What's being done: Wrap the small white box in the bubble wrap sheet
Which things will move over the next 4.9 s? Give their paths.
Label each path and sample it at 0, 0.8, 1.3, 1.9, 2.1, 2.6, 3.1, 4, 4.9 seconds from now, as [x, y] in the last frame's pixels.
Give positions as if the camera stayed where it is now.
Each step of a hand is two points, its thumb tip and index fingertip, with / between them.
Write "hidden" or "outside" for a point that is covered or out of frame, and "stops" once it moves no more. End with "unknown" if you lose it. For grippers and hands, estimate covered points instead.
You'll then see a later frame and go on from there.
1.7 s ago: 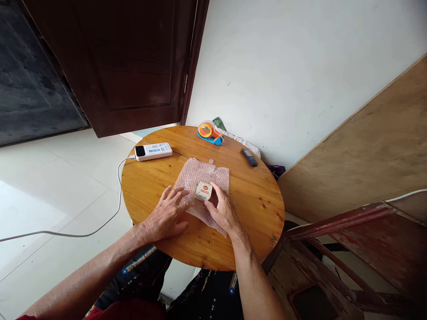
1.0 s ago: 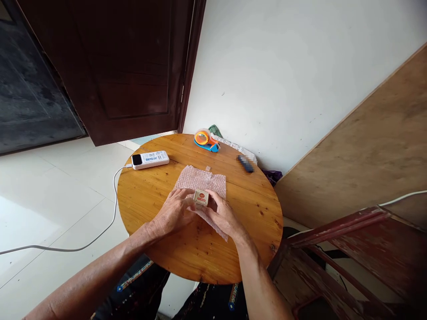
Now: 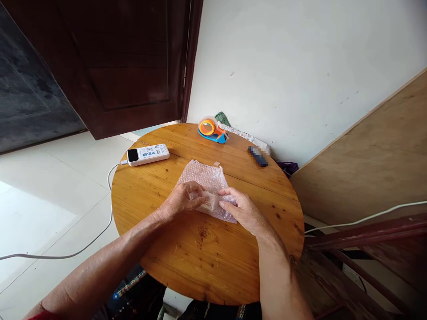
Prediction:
pink bubble wrap sheet: [207, 189] [209, 189] [209, 188] [208, 186] [207, 183] [200, 184] [208, 180] [215, 192] [218, 194]
left hand: [206, 198]/[203, 200] [204, 197]/[202, 194] [204, 196]/[205, 189] [184, 191]/[191, 182] [181, 190]/[183, 182] [178, 194]/[177, 195] [200, 200]/[201, 200] [206, 201]/[210, 198] [206, 202]/[209, 201]
right hand: [222, 201]/[217, 195] [221, 201]/[219, 196] [222, 197]/[215, 194] [206, 208]/[197, 199] [202, 207]/[198, 203] [200, 205]/[199, 203] [204, 203]/[202, 183] [228, 205]/[223, 187] [223, 202]/[228, 210]

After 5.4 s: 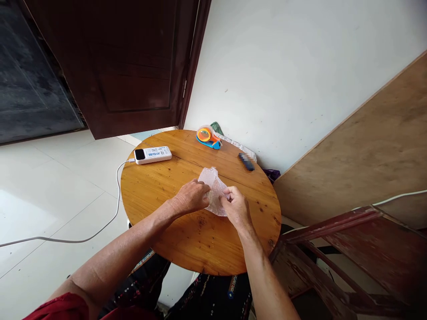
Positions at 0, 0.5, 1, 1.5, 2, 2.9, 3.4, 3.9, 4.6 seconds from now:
pink bubble wrap sheet: [214, 191] [209, 183] [209, 183] [208, 183] [209, 183] [208, 183] [209, 182] [209, 186] [205, 204]
left hand: [204, 197]/[206, 199] [209, 194]/[207, 199] [205, 196]/[206, 184] [203, 199]/[207, 185] [204, 199]/[207, 183] [204, 203]/[211, 185] [203, 203]/[213, 193] [203, 199]/[201, 186] [203, 200]/[205, 194]
right hand: [220, 196]/[222, 194] [210, 188]/[214, 179] [211, 198]/[213, 176] [214, 194]/[215, 175] [211, 200]/[211, 180] [210, 176]/[212, 180] [210, 175]/[212, 177] [212, 182]/[212, 179] [206, 209]/[202, 199]

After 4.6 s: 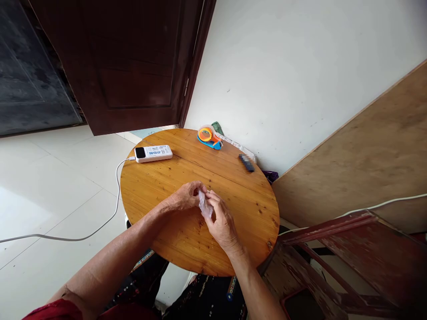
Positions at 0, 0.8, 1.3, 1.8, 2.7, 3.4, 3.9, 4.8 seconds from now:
pink bubble wrap sheet: [206, 204] [209, 192] [209, 191] [206, 197] [205, 194] [201, 195] [206, 195] [206, 193]
left hand: [204, 200]/[205, 194] [207, 200]/[209, 190] [210, 199]/[211, 185] [209, 197]/[207, 180] [206, 190]/[205, 177] [204, 187]/[204, 177] [207, 190]/[204, 178] [204, 194]/[204, 176]
right hand: [206, 209]/[203, 199] [213, 187]/[215, 180] [214, 182]/[217, 173] [214, 186]/[214, 179] [211, 188]/[211, 176] [208, 191]/[203, 185] [220, 190]/[216, 178] [218, 190]/[214, 182]

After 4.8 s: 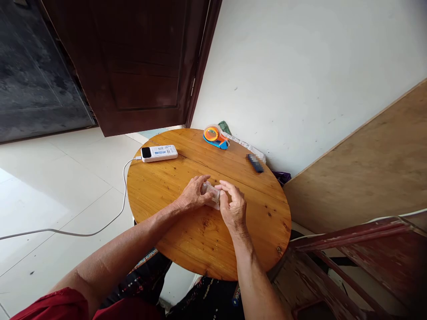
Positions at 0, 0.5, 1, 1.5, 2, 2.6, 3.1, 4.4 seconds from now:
left hand: [210, 195]/[210, 177] [211, 194]/[210, 176] [199, 180]/[201, 173] [197, 184]/[200, 180] [193, 182]/[199, 177] [203, 183]/[206, 179] [206, 187]/[208, 181] [211, 178]/[213, 182]
right hand: [224, 191]/[219, 182] [217, 192]/[214, 184] [232, 188]/[230, 182] [220, 183]/[224, 165] unknown

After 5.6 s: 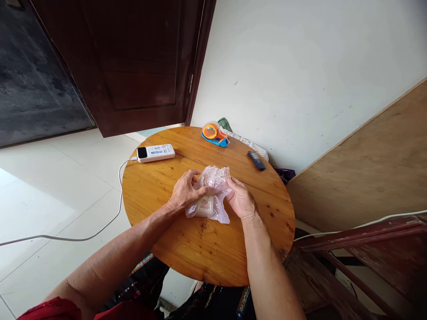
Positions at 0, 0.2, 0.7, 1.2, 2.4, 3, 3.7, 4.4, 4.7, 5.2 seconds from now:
small white box with red logo: [206, 206] [204, 206] [207, 201] [207, 201] [207, 201] [207, 201] [258, 201] stops
pink bubble wrap sheet: [210, 194] [208, 190] [208, 190] [209, 189] [205, 194] [206, 204] stops
left hand: [208, 186]/[200, 177] [194, 173]/[191, 179] [190, 180]/[190, 169] [188, 173]/[187, 162] [200, 239]/[200, 235] [199, 233]/[201, 190] [201, 235]/[202, 194] [196, 235]/[203, 198] [200, 223]/[198, 201] [199, 218]/[196, 204]
right hand: [227, 177]/[224, 181] [231, 176]/[230, 181] [227, 184]/[227, 180] [232, 188]/[231, 180] [231, 186]/[232, 179] [237, 187]/[240, 177] [257, 203]/[263, 191] [216, 221]/[220, 209] [223, 220]/[222, 211] [224, 221]/[221, 213]

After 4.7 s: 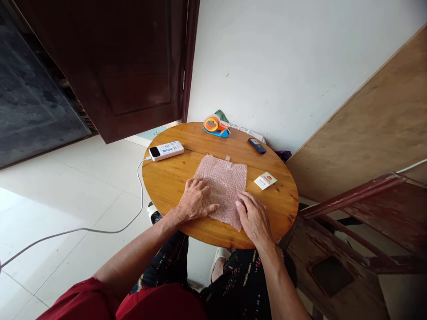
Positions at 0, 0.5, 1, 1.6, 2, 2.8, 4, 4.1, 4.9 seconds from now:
left hand: [219, 206]/[214, 189] [218, 202]/[212, 191] [217, 201]/[211, 191] [216, 201]/[211, 191] [216, 203]/[212, 187] [205, 189]/[207, 185] [211, 197]/[209, 191] [211, 197]/[209, 191] [223, 225]/[225, 208]
right hand: [238, 201]/[235, 194] [239, 201]/[235, 196] [239, 201]/[235, 196] [238, 202]/[234, 196] [243, 203]/[236, 195] [247, 202]/[243, 198] [241, 204]/[239, 199] [241, 204]/[239, 199] [258, 199]/[258, 189]

